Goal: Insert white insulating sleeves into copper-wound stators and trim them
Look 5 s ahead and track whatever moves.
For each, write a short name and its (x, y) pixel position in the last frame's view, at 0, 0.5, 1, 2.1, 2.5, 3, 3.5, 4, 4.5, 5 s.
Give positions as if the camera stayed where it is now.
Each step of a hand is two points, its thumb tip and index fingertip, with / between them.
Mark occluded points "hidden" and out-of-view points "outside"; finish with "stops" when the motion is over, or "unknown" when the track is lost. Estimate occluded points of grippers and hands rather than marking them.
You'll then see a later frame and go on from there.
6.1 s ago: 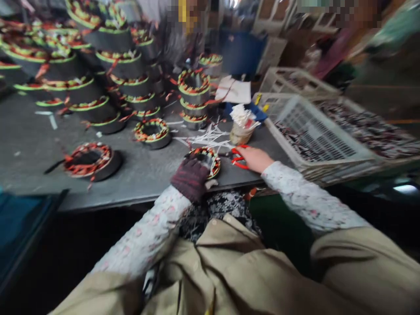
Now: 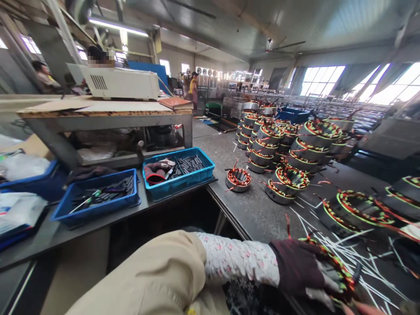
copper-wound stator: (325, 273) (328, 274) (319, 264) (327, 268) (328, 267) (335, 270) (330, 267) (329, 266) (346, 284) (341, 281)
white insulating sleeve: hidden hidden hidden outside outside (356, 310) (346, 302) (361, 313) (388, 311) (398, 308)
left hand: (335, 313)/(344, 301) outside/(336, 299) (337, 306)/(336, 294) (339, 307)/(350, 272) (341, 305)/(355, 273) (349, 292)/(355, 269) (351, 301)/(357, 299) (348, 304)/(354, 269) outside/(365, 287) (318, 284)/(323, 286)

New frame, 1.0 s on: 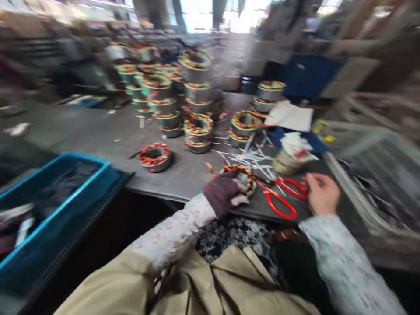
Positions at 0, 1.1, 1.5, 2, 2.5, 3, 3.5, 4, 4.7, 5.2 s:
copper-wound stator: (238, 184) (242, 182) (242, 181) (244, 182) (242, 181) (241, 182) (250, 187) (250, 185) (246, 184) (246, 183)
white insulating sleeve: hidden (266, 211) (265, 206) (259, 195) (255, 194) (258, 200) (268, 184) (272, 177) (270, 162) (269, 163)
white insulating sleeve: hidden hidden hidden hidden hidden hidden hidden hidden (298, 174) (265, 212)
left hand: (252, 201)/(250, 194) (254, 199)/(252, 175) (254, 197)/(253, 173) (252, 190)/(252, 172) (255, 194)/(258, 189) (255, 196)/(252, 172) (257, 203)/(257, 181) (241, 197)/(244, 195) (253, 204)/(250, 194) (254, 203)/(254, 186)
right hand: (309, 168)/(306, 168) (282, 231)/(274, 231) (282, 220)/(273, 221) (260, 194)/(258, 199) (254, 192)/(258, 200) (276, 204)/(275, 216) (258, 184)/(255, 187) (249, 201)/(250, 200) (300, 193)/(296, 193) (268, 217)/(264, 222)

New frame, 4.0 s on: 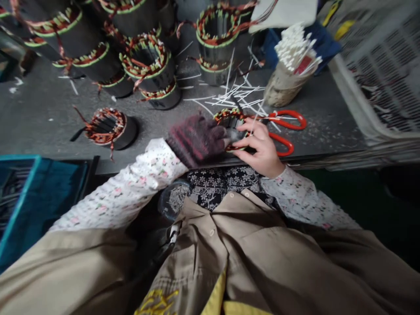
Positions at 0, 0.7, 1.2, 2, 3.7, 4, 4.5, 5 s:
copper-wound stator: (232, 129) (227, 130) (227, 128) (224, 130) (236, 133) (241, 131) (239, 132) (224, 130)
white insulating sleeve: (259, 110) (254, 88) (253, 89) (254, 91) hidden hidden hidden hidden
white insulating sleeve: hidden (294, 91) (254, 156) (246, 145) (277, 88) (272, 88) (264, 85) (229, 76)
white insulating sleeve: hidden hidden hidden hidden hidden hidden (316, 61) (265, 137)
left hand: (224, 148)/(228, 144) (240, 151)/(235, 141) (241, 150)/(237, 130) (240, 142)/(243, 135) (237, 151)/(246, 137) (225, 151)/(227, 141) (239, 154)/(235, 148) (242, 148)/(238, 121)
right hand: (235, 149)/(236, 147) (297, 119)/(291, 121) (258, 160)/(255, 166) (253, 139)/(249, 149) (264, 140)/(259, 145) (246, 152)/(239, 150) (310, 61)/(314, 70) (271, 174)/(266, 173)

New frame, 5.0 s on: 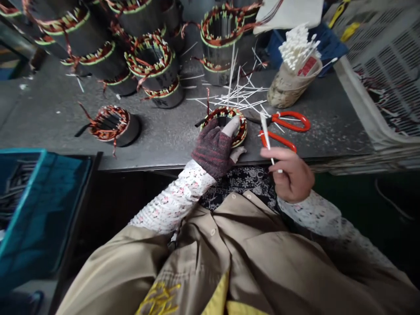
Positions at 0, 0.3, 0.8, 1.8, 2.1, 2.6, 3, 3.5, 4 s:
white insulating sleeve: (266, 137) (257, 158) (252, 150) (262, 166) (255, 161) (254, 145) (240, 143) stops
left hand: (243, 148)/(240, 121) (242, 147)/(238, 116) (239, 148)/(236, 115) (242, 149)/(239, 116) (240, 148)/(237, 115) (238, 141)/(241, 133) (239, 142)/(242, 133) stops
right hand: (272, 175)/(266, 174) (275, 170)/(265, 176) (282, 155)/(254, 160) (243, 153)/(256, 163) (233, 147)/(245, 152) (254, 140)/(246, 146) (241, 142)/(247, 153) stops

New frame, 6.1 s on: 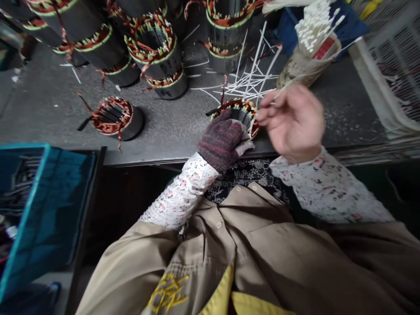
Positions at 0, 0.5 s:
white insulating sleeve: (279, 92) (270, 127)
left hand: (253, 143)/(243, 139) (246, 150)/(237, 136)
right hand: (280, 84)/(278, 104) (285, 128)/(277, 108)

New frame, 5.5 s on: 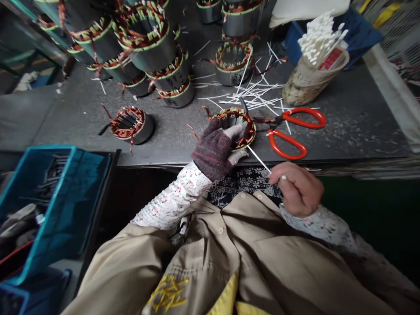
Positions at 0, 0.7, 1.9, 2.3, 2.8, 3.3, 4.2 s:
copper-wound stator: (235, 130) (234, 130) (232, 130) (232, 130) (233, 130) (244, 131) (248, 132)
white insulating sleeve: hidden (263, 159) (252, 146) (250, 147) (256, 150) (268, 119) (298, 107)
left hand: (248, 149)/(246, 132) (250, 147)/(242, 117) (247, 144)/(251, 138) (247, 146)/(253, 139) (249, 147)/(242, 112) (253, 154)/(257, 127) (248, 156)/(237, 151)

